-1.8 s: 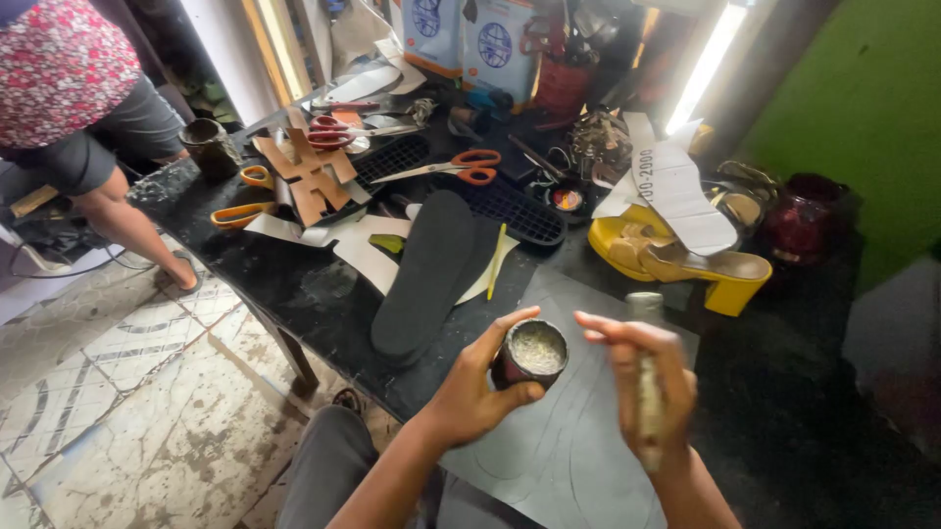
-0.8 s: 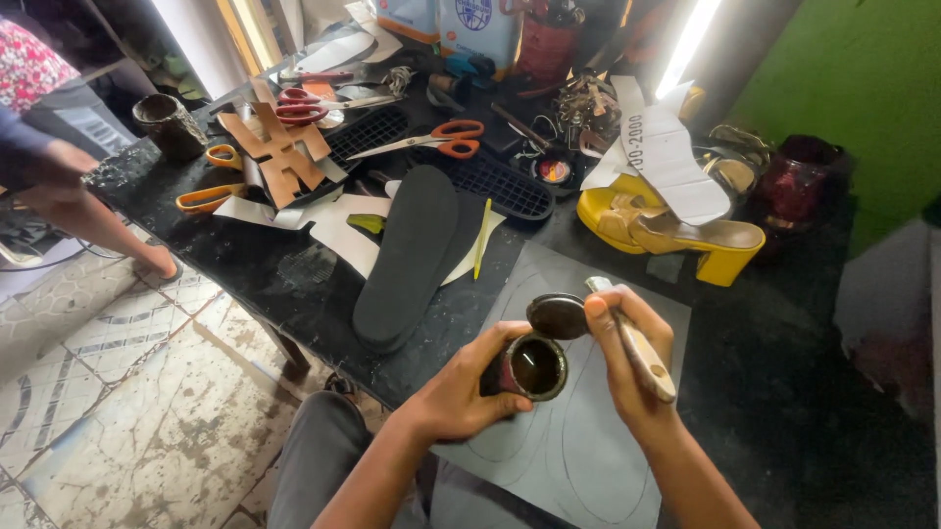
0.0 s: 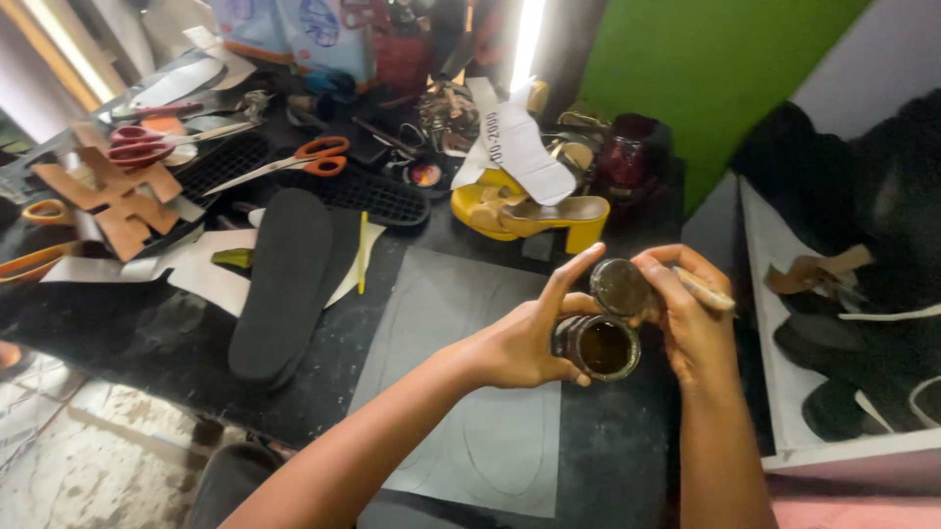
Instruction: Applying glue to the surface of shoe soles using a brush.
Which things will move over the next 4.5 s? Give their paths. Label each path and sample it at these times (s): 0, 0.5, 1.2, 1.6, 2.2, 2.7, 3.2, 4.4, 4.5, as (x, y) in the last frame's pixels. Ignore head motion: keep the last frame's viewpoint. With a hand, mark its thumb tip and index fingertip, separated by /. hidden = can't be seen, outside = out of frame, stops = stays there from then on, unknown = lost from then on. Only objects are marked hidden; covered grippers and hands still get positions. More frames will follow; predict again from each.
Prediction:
small glue can: (597, 347) (626, 327) (623, 328) (604, 337) (604, 337) (604, 337) (604, 337) (622, 334) (621, 332)
round can lid: (619, 287) (638, 291) (621, 287) (614, 280) stops
wooden-handled glue brush: (697, 288) (700, 299) (663, 299) (704, 303) (524, 380) (627, 358) (706, 357) (724, 309) (728, 305)
yellow pen: (362, 251) (362, 251) (362, 251) (362, 251) (377, 240) (201, 176) (10, 172) hidden hidden
left hand: (583, 386)/(598, 242) (604, 369)/(622, 258) (609, 371)/(620, 277) (589, 381)/(587, 273) (378, 268)/(363, 270) (228, 195)/(242, 200) (255, 197)/(239, 179) (620, 377)/(609, 312) (619, 378)/(610, 311)
right hand: (644, 259)/(637, 262) (657, 282)/(656, 282) (636, 278)/(638, 276) (686, 252)/(684, 258) (493, 332)/(490, 336) (619, 307)/(597, 313) (741, 324)/(679, 264) (756, 301)/(721, 303) (768, 299)/(741, 296)

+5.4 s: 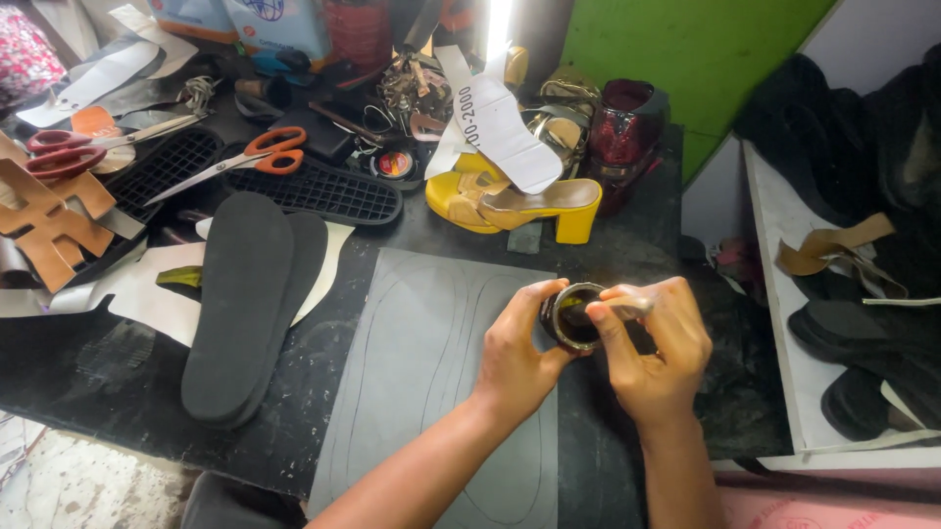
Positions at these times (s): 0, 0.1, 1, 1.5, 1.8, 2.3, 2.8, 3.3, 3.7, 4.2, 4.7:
small glue can: (575, 317) (574, 317) (569, 312) (555, 313) (522, 312) (381, 295) (338, 281) (362, 278) (342, 284) (351, 293) (350, 296)
wooden-handled glue brush: (617, 306) (611, 304) (649, 299) (640, 301) (599, 291) (565, 192) (495, 159) (446, 109) (448, 249) (460, 275) (459, 288)
left hand: (589, 344)/(560, 284) (589, 344)/(560, 285) (570, 340)/(549, 282) (537, 333)/(536, 279) (501, 330)/(505, 276) (421, 316)/(370, 266) (382, 297)/(321, 265) (407, 303)/(349, 261) (388, 305)/(327, 270) (386, 314)/(331, 278) (377, 316)/(326, 280)
right hand: (591, 302)/(609, 303) (584, 303)/(598, 304) (657, 287)/(664, 285) (649, 275)/(655, 288) (613, 260)/(619, 279) (589, 157)/(577, 178) (549, 178)/(524, 168) (504, 108)/(475, 102) (472, 241)/(450, 240) (479, 262)/(477, 271) (478, 273)/(475, 278)

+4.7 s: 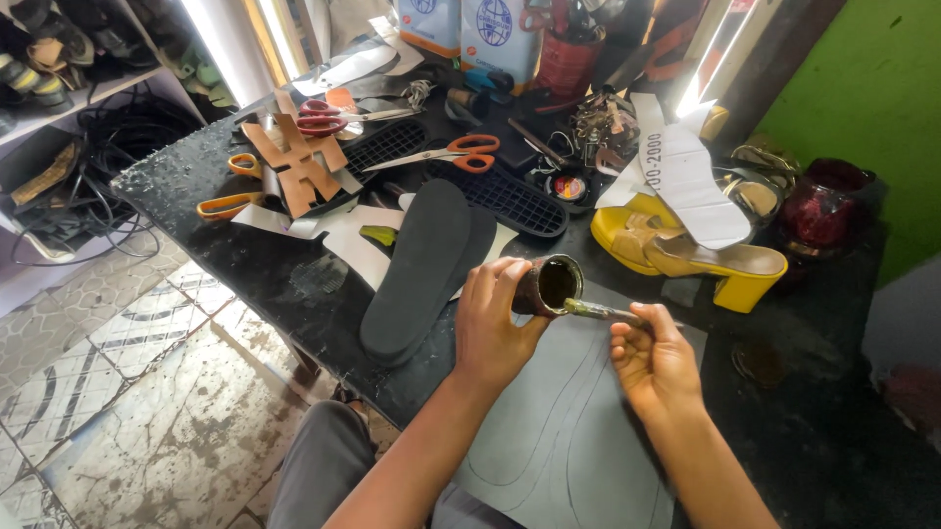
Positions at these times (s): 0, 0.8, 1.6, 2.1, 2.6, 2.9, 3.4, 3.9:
small glue can: (548, 287) (521, 272) (522, 277) (526, 280) (538, 264) (577, 235) (597, 237) (597, 237)
wooden-handled glue brush: (617, 314) (625, 302) (761, 260) (717, 276) (731, 280) (734, 279) (714, 283) (633, 303)
left hand: (554, 313)/(529, 267) (545, 294)/(493, 262) (549, 305)/(499, 270) (550, 307)/(504, 270) (558, 290)/(520, 249) (589, 264)/(556, 226) (603, 274)/(563, 217) (429, 311)/(460, 277)
right hand: (642, 307)/(637, 310) (657, 293)/(638, 308) (802, 275)/(778, 276) (752, 284)/(734, 294) (767, 286)/(749, 295) (772, 286)/(754, 294) (755, 288)/(739, 302) (677, 295)/(668, 313)

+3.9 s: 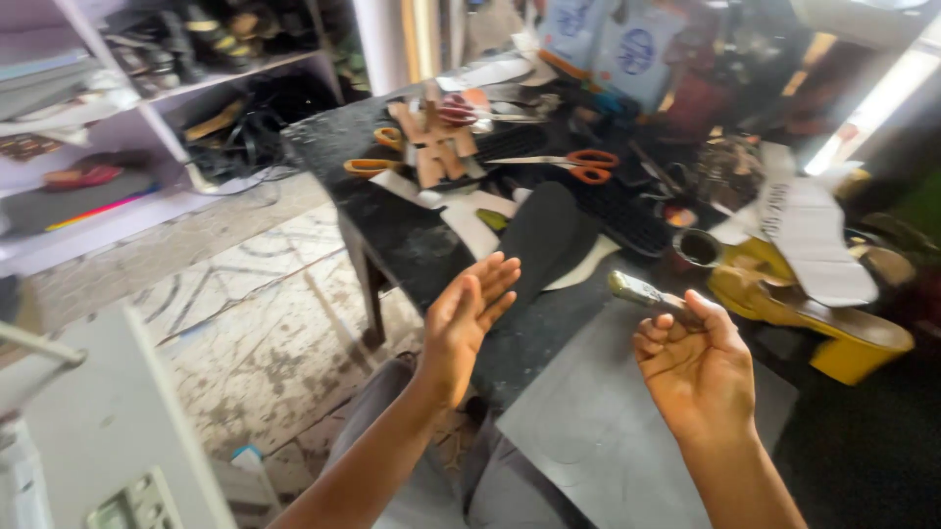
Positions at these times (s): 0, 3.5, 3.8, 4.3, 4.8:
wooden-handled glue brush: (657, 300) hidden hidden (801, 438) (773, 416)
left hand: (471, 281)/(500, 259) (517, 385)/(556, 409) (497, 380)/(537, 403) (521, 423)/(532, 408) (492, 435)/(508, 413)

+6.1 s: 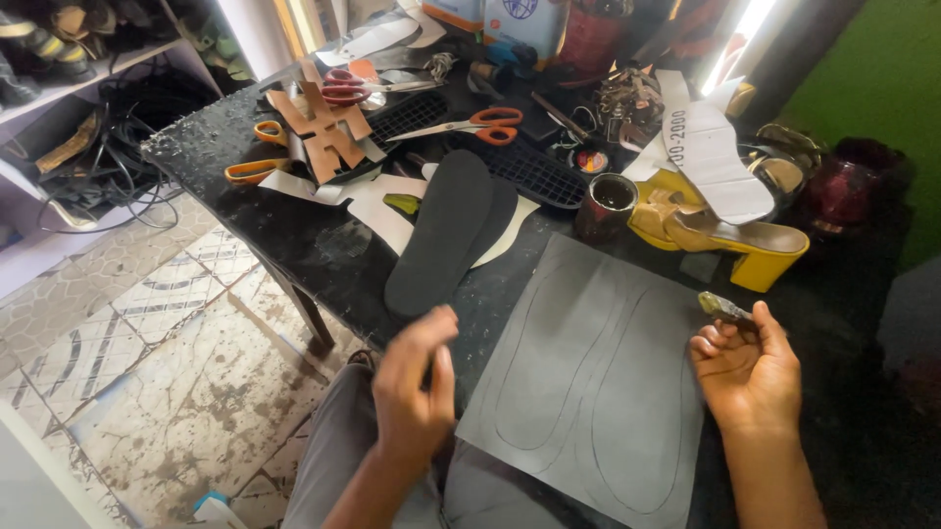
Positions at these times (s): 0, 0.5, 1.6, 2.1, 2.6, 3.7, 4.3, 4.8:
wooden-handled glue brush: (735, 313) (739, 328) (736, 327) (742, 325) (732, 328) (736, 333) stops
black foam sole: (440, 232) (458, 237) (401, 226) (421, 215) (458, 253) (509, 311) (507, 312) (506, 334)
black foam sole: (491, 219) (501, 233) (449, 230) stops
left hand: (445, 353)/(447, 325) (454, 306)/(410, 252) (421, 304)/(423, 340) (420, 273)/(438, 288) (407, 294)/(424, 321) (452, 319)/(517, 315) (450, 319)/(519, 315) (509, 364)/(486, 313)

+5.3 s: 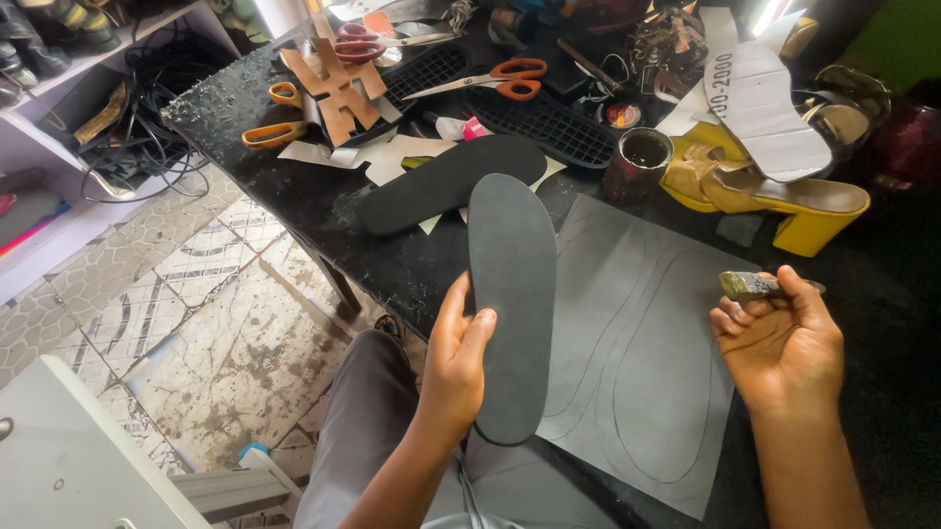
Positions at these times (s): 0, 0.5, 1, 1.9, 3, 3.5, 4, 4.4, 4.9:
wooden-handled glue brush: (767, 287) (765, 284) (767, 285) (773, 289) (794, 294) stops
black foam sole: (513, 306) (511, 312) (512, 298) (560, 316) (581, 290) (581, 308) (592, 312) (595, 307) (586, 283)
left hand: (490, 313)/(488, 270) (478, 308)/(491, 269) (478, 307)/(485, 272) (533, 320)/(527, 294) (551, 335)/(549, 288) (519, 312)/(531, 281) (556, 335)/(547, 293) (579, 377)/(550, 284) (562, 347)/(516, 270)
right hand: (790, 269)/(778, 292) (788, 268)/(775, 291) (789, 268)/(777, 292) (800, 273)/(782, 293) (823, 279)/(803, 296) (829, 280)/(807, 297) (827, 278)/(806, 294) stops

